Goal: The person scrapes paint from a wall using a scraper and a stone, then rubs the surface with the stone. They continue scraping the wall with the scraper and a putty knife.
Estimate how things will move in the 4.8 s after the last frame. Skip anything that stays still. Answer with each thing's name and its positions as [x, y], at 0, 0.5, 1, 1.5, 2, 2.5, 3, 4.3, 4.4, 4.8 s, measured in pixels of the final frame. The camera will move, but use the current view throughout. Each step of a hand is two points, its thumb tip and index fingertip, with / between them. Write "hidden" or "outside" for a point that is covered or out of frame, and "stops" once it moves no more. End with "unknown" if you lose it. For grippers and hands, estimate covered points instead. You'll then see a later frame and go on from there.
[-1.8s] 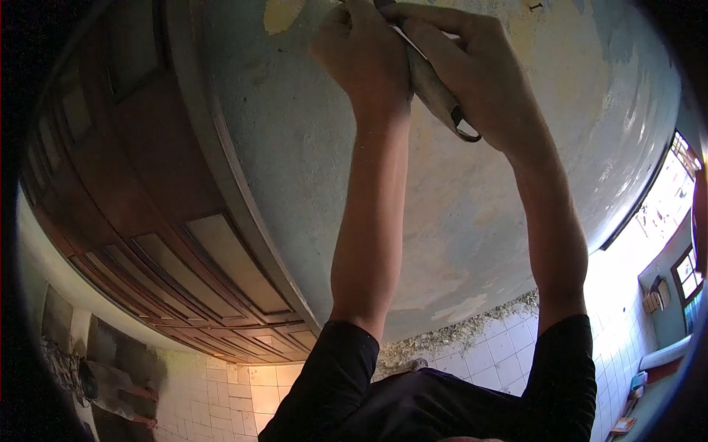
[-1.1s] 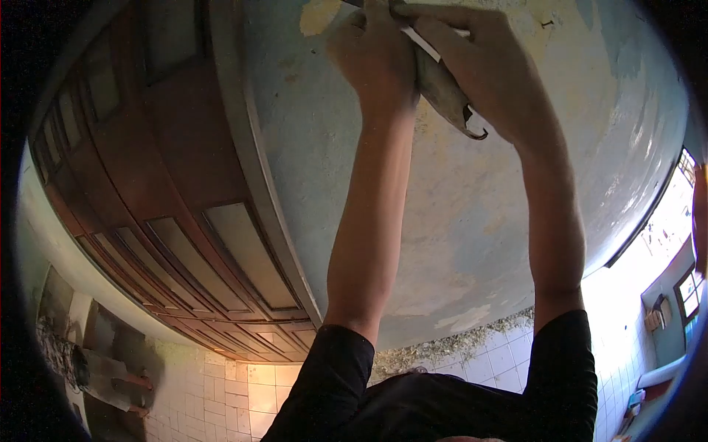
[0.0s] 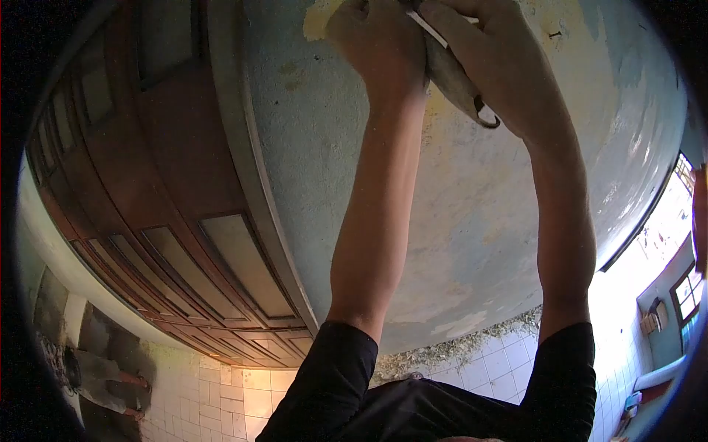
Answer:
metal scraper with yellow handle: [418, 11] [397, 27] outside outside outside [369, 13] outside outside outside [384, 22]
flat dark sanding stone: [454, 82] [424, 107] [368, 66] [369, 78] [371, 57] [369, 94] [363, 64] [358, 88] [357, 103] [351, 154]
left hand: outside/[408, 12] outside/[382, 30] outside outside outside outside/[359, 15] outside outside/[325, 0] outside/[319, 11] [324, 35]/[312, 55]
right hand: outside [421, 32]/[393, 28] [386, 7]/[366, 15] [371, 5]/outside outside [383, 19]/[373, 4] [381, 13]/[356, 8] [388, 2]/outside [398, 12]/[389, 9] [401, 23]/[395, 31]

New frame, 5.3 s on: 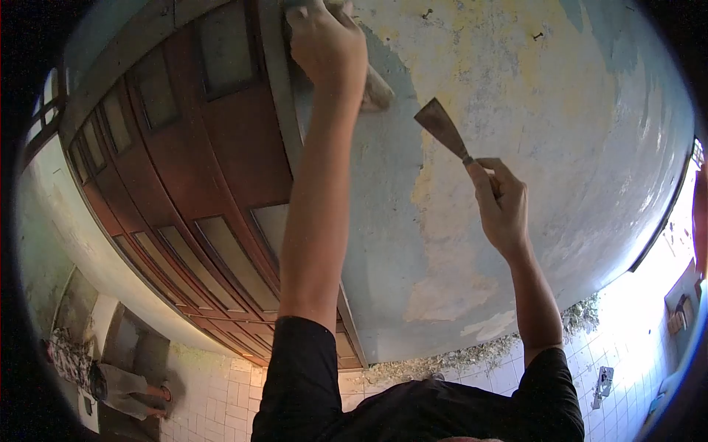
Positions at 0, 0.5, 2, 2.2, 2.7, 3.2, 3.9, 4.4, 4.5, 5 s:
metal scraper with yellow handle: [466, 158] [469, 234] [478, 263] [453, 219] [433, 222] [432, 208] [436, 190] [438, 194] [437, 191] [440, 155]
flat dark sanding stone: [374, 88] [391, 160] [479, 303] [458, 273] [426, 270] [419, 258] [426, 241] [430, 247] [431, 244] [438, 212]
left hand: [345, 2]/[325, 2] [366, 67]/[358, 65] [471, 256]/[475, 263] [441, 205]/[449, 219] [430, 199]/[428, 221] [430, 186]/[424, 208] [432, 163]/[429, 187] [432, 171]/[432, 194] [429, 163]/[430, 186] [429, 125]/[430, 155]
right hand: [475, 167]/[473, 169] [477, 241]/[470, 244] [496, 277]/[491, 262] [467, 236]/[461, 216] [436, 240]/[438, 217] [437, 227]/[441, 204] [443, 208]/[443, 186] [446, 209]/[447, 184] [447, 206]/[448, 180] [450, 169]/[445, 149]

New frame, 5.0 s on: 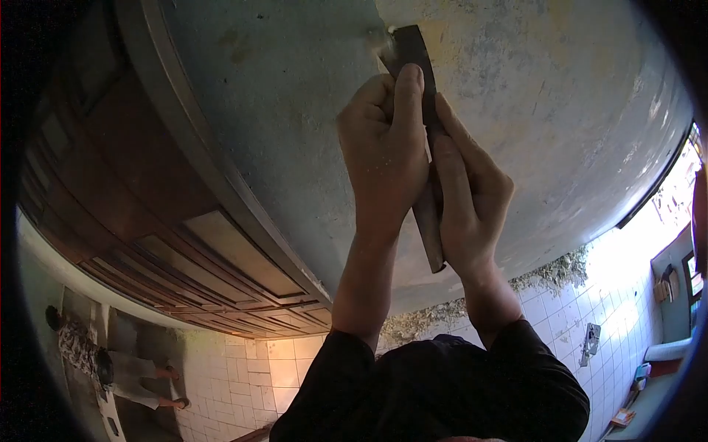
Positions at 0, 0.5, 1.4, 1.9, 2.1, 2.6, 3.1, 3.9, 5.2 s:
metal scraper with yellow handle: [431, 124] [431, 105] [423, 215] [419, 221] [418, 204] [413, 227] [410, 223] [406, 218] [410, 163]
flat dark sanding stone: [428, 221] [438, 212] [425, 277] [416, 279] [415, 263] [406, 283] [402, 277] [399, 277] [408, 239]
left hand: [412, 74]/[414, 123] [406, 49]/[418, 90] [411, 183]/[419, 206] [408, 190]/[415, 210] [407, 171]/[414, 193] [404, 193]/[408, 216] [402, 185]/[407, 207] [394, 179]/[402, 202] [391, 121]/[405, 151]
right hand: [448, 149]/[439, 112] [449, 118]/[441, 78] [433, 226]/[429, 186] [425, 235]/[426, 194] [425, 221]/[427, 177] [419, 242]/[422, 201] [418, 238]/[422, 198] [412, 232]/[415, 188] [418, 178]/[419, 127]

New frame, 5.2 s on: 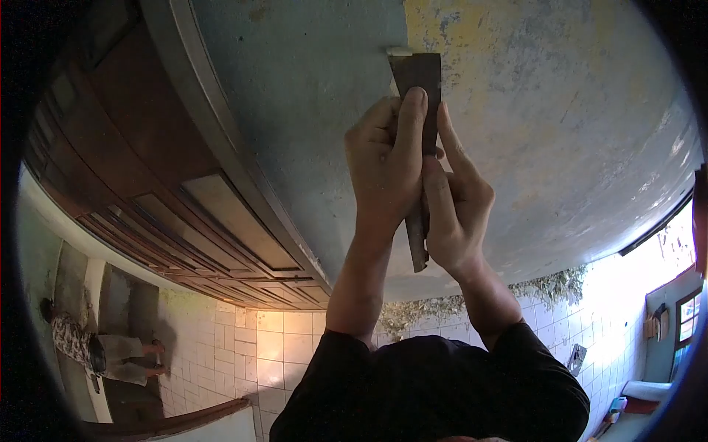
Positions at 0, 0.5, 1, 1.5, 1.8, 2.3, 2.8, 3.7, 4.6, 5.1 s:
metal scraper with yellow handle: [429, 149] [433, 143] [430, 85] [438, 110] [439, 118] [442, 116] [447, 65] [442, 56] [395, 262] [403, 275]
flat dark sanding stone: [416, 230] [425, 232] [430, 196] [428, 214] [425, 221] [428, 220] [435, 184] [439, 184] [424, 290] [434, 294]
left hand: [416, 101]/[426, 135] [418, 86]/[430, 124] [410, 32]/[419, 81] [419, 51]/[430, 98] [424, 60]/[434, 108] [424, 49]/[428, 100] [422, 6]/[429, 56] [422, 3]/[429, 59] [365, 253]/[379, 259] [382, 277]/[385, 272]
right hand: [436, 167]/[444, 113] [440, 160]/[446, 106] [446, 111]/[447, 58] [450, 135]/[453, 79] [449, 144]/[455, 89] [452, 126]/[456, 74] [462, 87]/[465, 42] [460, 80]/[458, 31] [437, 284]/[418, 274] [453, 287]/[433, 290]

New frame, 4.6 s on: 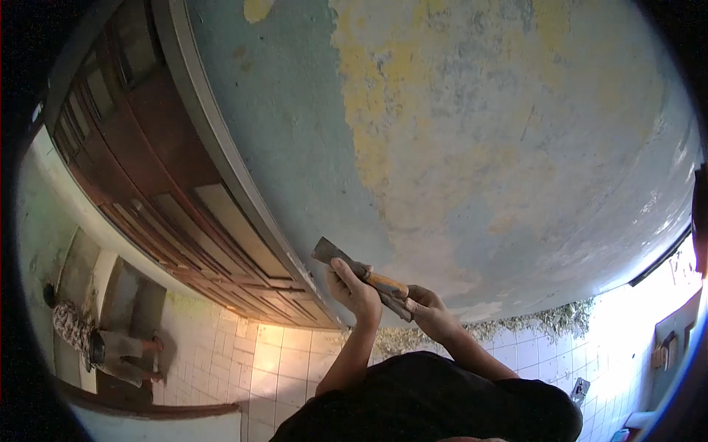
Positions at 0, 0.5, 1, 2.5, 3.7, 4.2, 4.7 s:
metal scraper with yellow handle: [363, 273] [369, 285] [383, 297] [324, 288] [309, 241] [323, 243] [321, 245]
flat dark sanding stone: [393, 303] [401, 307] [407, 322] [365, 298] [402, 150] [415, 111] [398, 139]
left hand: [336, 261]/[351, 269] [347, 283]/[353, 281] [362, 295]/[366, 287] [348, 285]/[345, 271] [308, 247]/[319, 248] [318, 246]/[329, 256] [321, 255]/[334, 247]
right hand: [407, 299]/[394, 290] [424, 304]/[406, 306] [411, 327]/[389, 321] [363, 308]/[357, 294] [359, 163]/[354, 131] [353, 119]/[351, 83] [365, 164]/[350, 132]

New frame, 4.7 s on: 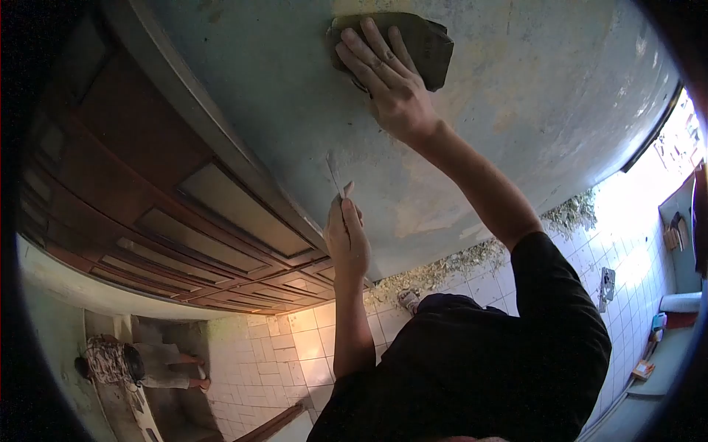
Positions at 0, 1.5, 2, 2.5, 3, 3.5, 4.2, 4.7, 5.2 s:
metal scraper with yellow handle: [340, 193] [360, 199] [361, 205] [359, 205] [363, 196] [360, 209] [372, 206] [381, 204] [382, 210]
flat dark sanding stone: [396, 51] [402, 4] [397, 1] [390, 59] outside outside hidden outside outside
left hand: [345, 202]/[352, 191] [358, 205]/[371, 216] [360, 208]/[375, 220] [359, 213]/[372, 224] [360, 201]/[373, 214] [359, 214]/[374, 225] unknown
right hand: [365, 88]/[345, 55] [358, 48]/[349, 8] [359, 42]/[342, 1] [369, 105]/[353, 71] outside outside unknown

